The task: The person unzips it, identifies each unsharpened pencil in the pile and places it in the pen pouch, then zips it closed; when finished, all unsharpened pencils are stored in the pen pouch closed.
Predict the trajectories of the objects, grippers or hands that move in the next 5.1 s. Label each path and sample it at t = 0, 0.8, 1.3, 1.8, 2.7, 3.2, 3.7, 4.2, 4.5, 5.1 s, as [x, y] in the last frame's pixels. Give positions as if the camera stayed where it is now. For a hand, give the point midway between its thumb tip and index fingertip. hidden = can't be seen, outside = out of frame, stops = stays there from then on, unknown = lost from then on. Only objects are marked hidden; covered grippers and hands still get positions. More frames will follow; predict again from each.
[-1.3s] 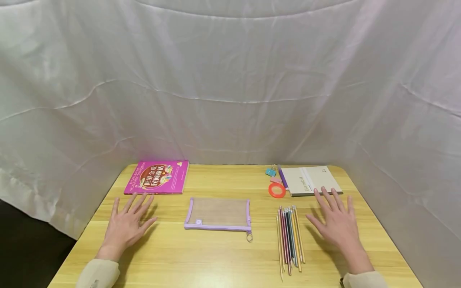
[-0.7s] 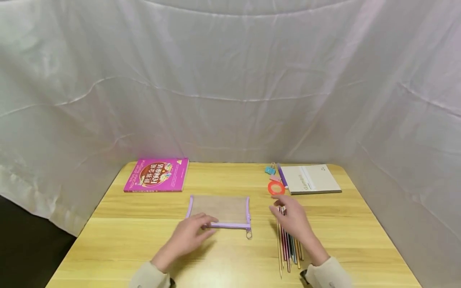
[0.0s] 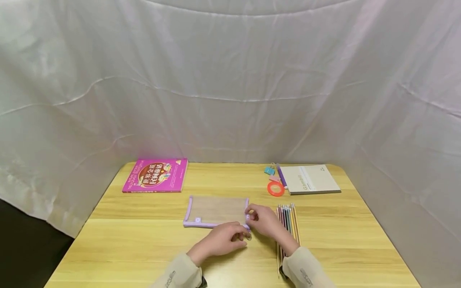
left hand: [249, 240] [248, 236] [245, 234] [233, 232] [178, 229] [178, 230] [180, 231] [206, 226] [215, 225] [217, 224]

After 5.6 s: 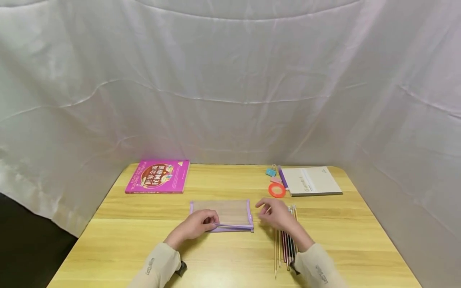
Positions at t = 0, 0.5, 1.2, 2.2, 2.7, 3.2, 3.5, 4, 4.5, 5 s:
yellow unsharpened pencil: [298, 230] [298, 230] [298, 230] [301, 234] [297, 220] [263, 209] [246, 211] [232, 212] [224, 215] [221, 215]
right hand: [260, 212] [304, 211] [299, 219] [301, 218] [303, 202] [271, 193] [256, 192] [240, 194] [230, 200] [226, 203]

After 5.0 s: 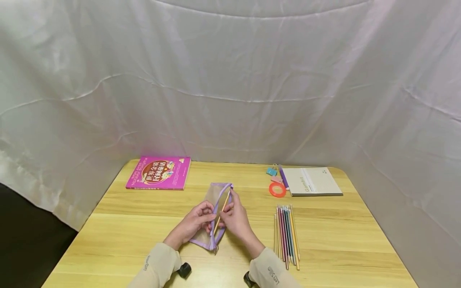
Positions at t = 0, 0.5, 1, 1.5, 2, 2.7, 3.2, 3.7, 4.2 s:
right hand: [226, 201] [228, 203] [236, 203] [289, 204] [293, 218] stops

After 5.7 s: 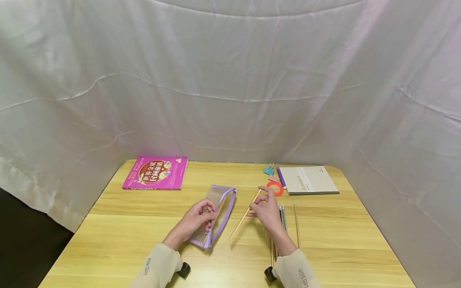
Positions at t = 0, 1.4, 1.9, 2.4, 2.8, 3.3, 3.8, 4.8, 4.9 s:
orange-yellow unsharpened pencil: [246, 214] [222, 219] [221, 217] [219, 216] hidden hidden hidden hidden hidden
silver-teal unsharpened pencil: [285, 222] [285, 222] [285, 222] [285, 222] [285, 222] [286, 234] [288, 235] [271, 220] [265, 219]
right hand: [256, 196] [233, 203] [234, 203] [260, 201] [288, 212] [287, 216] [286, 216] [279, 201] [275, 200]

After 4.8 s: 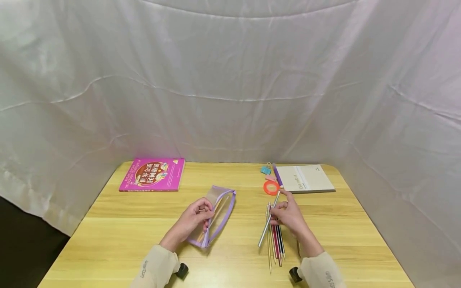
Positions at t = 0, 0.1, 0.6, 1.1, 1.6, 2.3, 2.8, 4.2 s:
silver-teal unsharpened pencil: [269, 219] [264, 218] [239, 214] [230, 215] [226, 216] stops
right hand: [276, 200] [272, 199] [251, 198] [240, 202] [234, 204] [234, 205] [234, 207] [276, 215]

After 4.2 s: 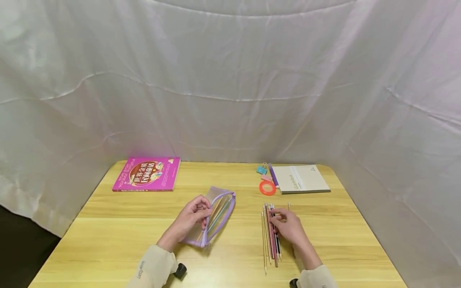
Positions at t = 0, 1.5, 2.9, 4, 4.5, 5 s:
pink unsharpened pencil: [274, 238] [274, 237] [274, 237] [246, 212] [233, 213] [223, 221]
right hand: [272, 215] [272, 219] [273, 216] [259, 196] [248, 198] [235, 205]

